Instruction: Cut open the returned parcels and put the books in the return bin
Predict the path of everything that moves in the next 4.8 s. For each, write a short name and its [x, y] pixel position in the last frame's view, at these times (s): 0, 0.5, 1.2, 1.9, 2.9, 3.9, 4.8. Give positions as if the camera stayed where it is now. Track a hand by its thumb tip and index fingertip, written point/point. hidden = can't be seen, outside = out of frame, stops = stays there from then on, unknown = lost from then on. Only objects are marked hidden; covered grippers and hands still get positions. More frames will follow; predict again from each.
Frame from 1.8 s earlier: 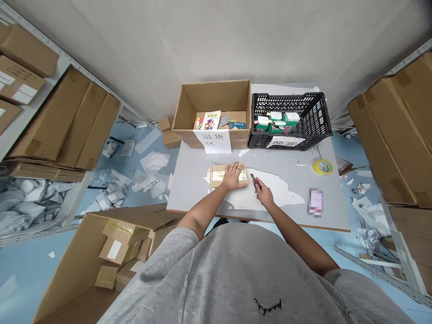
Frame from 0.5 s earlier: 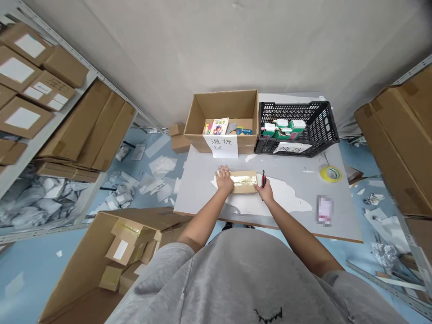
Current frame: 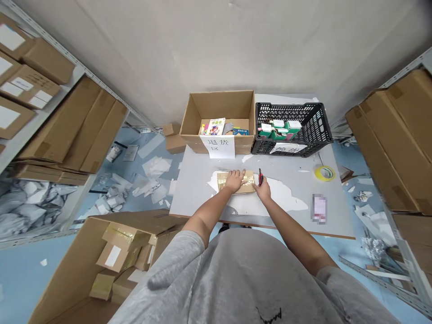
red and black utility knife: [260, 178] [255, 191] [254, 192] [259, 191] [260, 192] [258, 201] [257, 201]
left hand: [246, 182]/[244, 171] [248, 182]/[243, 171] [248, 180]/[243, 172] [247, 183]/[243, 172] [253, 197]/[247, 185] stops
right hand: [254, 182]/[259, 178] [254, 184]/[253, 187] [253, 185]/[252, 187] [258, 183]/[257, 186] [259, 186]/[259, 181] [257, 196]/[256, 189] [255, 196]/[255, 190]

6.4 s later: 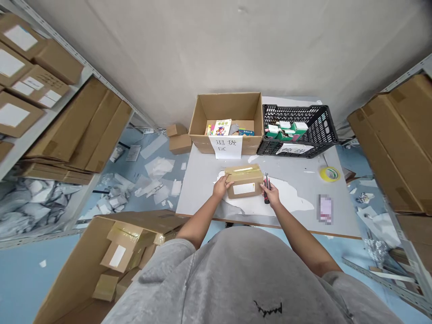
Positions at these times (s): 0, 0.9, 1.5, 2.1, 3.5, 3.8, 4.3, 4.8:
red and black utility knife: [267, 188] [273, 186] [257, 184] [243, 182] [244, 182] [254, 183] [272, 188] [277, 188]
left hand: [233, 182]/[230, 173] [231, 171]/[234, 180] unknown

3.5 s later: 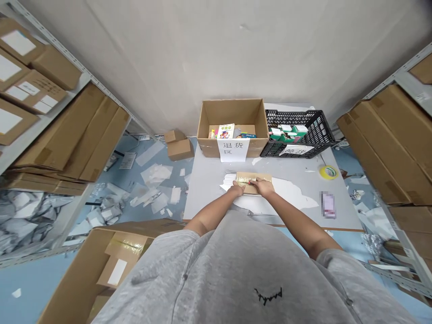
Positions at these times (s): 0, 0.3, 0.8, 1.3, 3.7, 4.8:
red and black utility knife: [253, 183] [262, 183] [280, 186] [285, 186] [269, 192] [278, 189]
left hand: [246, 186]/[235, 184] [245, 186]/[235, 183] [245, 186]/[235, 184] [244, 187]/[234, 183] [268, 181]/[265, 174] [270, 197]/[265, 185]
right hand: [255, 186]/[250, 182] [266, 186]/[259, 183] [286, 191]/[277, 185] [278, 186]/[283, 183] [269, 184]/[267, 187] [277, 183]/[275, 183]

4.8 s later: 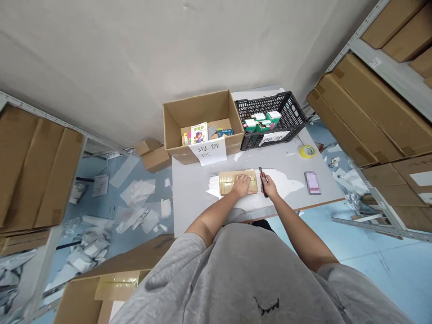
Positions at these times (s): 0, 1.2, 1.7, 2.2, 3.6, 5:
small taped cardboard parcel: [238, 183] [237, 183] [234, 185] [235, 191] [232, 183] [231, 183]
red and black utility knife: [263, 183] [265, 189] [255, 180] [253, 181] [255, 176] [250, 185]
left hand: [257, 193]/[250, 182] [254, 194]/[253, 175] [249, 179]/[237, 166] [228, 172]/[222, 169] [241, 182]/[236, 170] [244, 178]/[239, 169]
right hand: [261, 177]/[260, 176] [265, 189]/[264, 183] [254, 183]/[256, 178] [244, 192]/[254, 179] [247, 181]/[254, 177] [250, 181]/[249, 183]

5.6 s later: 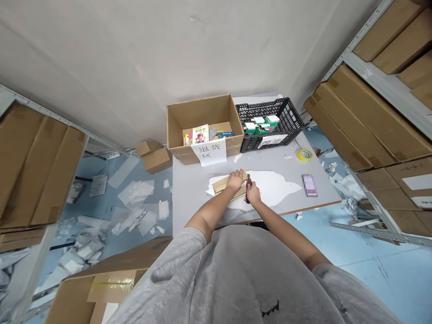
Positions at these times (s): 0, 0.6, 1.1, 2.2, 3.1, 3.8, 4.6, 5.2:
left hand: [245, 180]/[242, 170] [246, 179]/[242, 170] [247, 198]/[243, 182] [247, 194]/[242, 183] [247, 195]/[243, 184] [248, 195]/[243, 185] [245, 187]/[242, 184] [246, 186]/[245, 185]

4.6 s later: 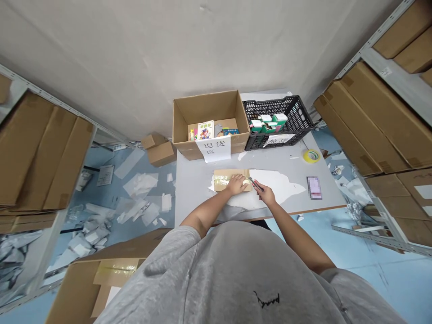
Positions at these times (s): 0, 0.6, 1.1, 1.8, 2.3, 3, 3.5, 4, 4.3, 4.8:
left hand: [248, 185]/[246, 182] [249, 184]/[248, 183] [248, 183]/[247, 181] [233, 194]/[227, 182] [237, 192]/[232, 181] [224, 198]/[222, 193] [221, 179]/[221, 172] [219, 171]/[218, 168] [227, 184]/[221, 170] [209, 181]/[206, 167]
right hand: [255, 188]/[255, 182] [255, 187]/[254, 182] [259, 189]/[260, 183] [261, 190]/[263, 180] [242, 178]/[238, 173] [241, 186]/[241, 172] [241, 186]/[247, 170] [242, 187]/[248, 172] [244, 183]/[248, 172] [245, 184]/[248, 172]

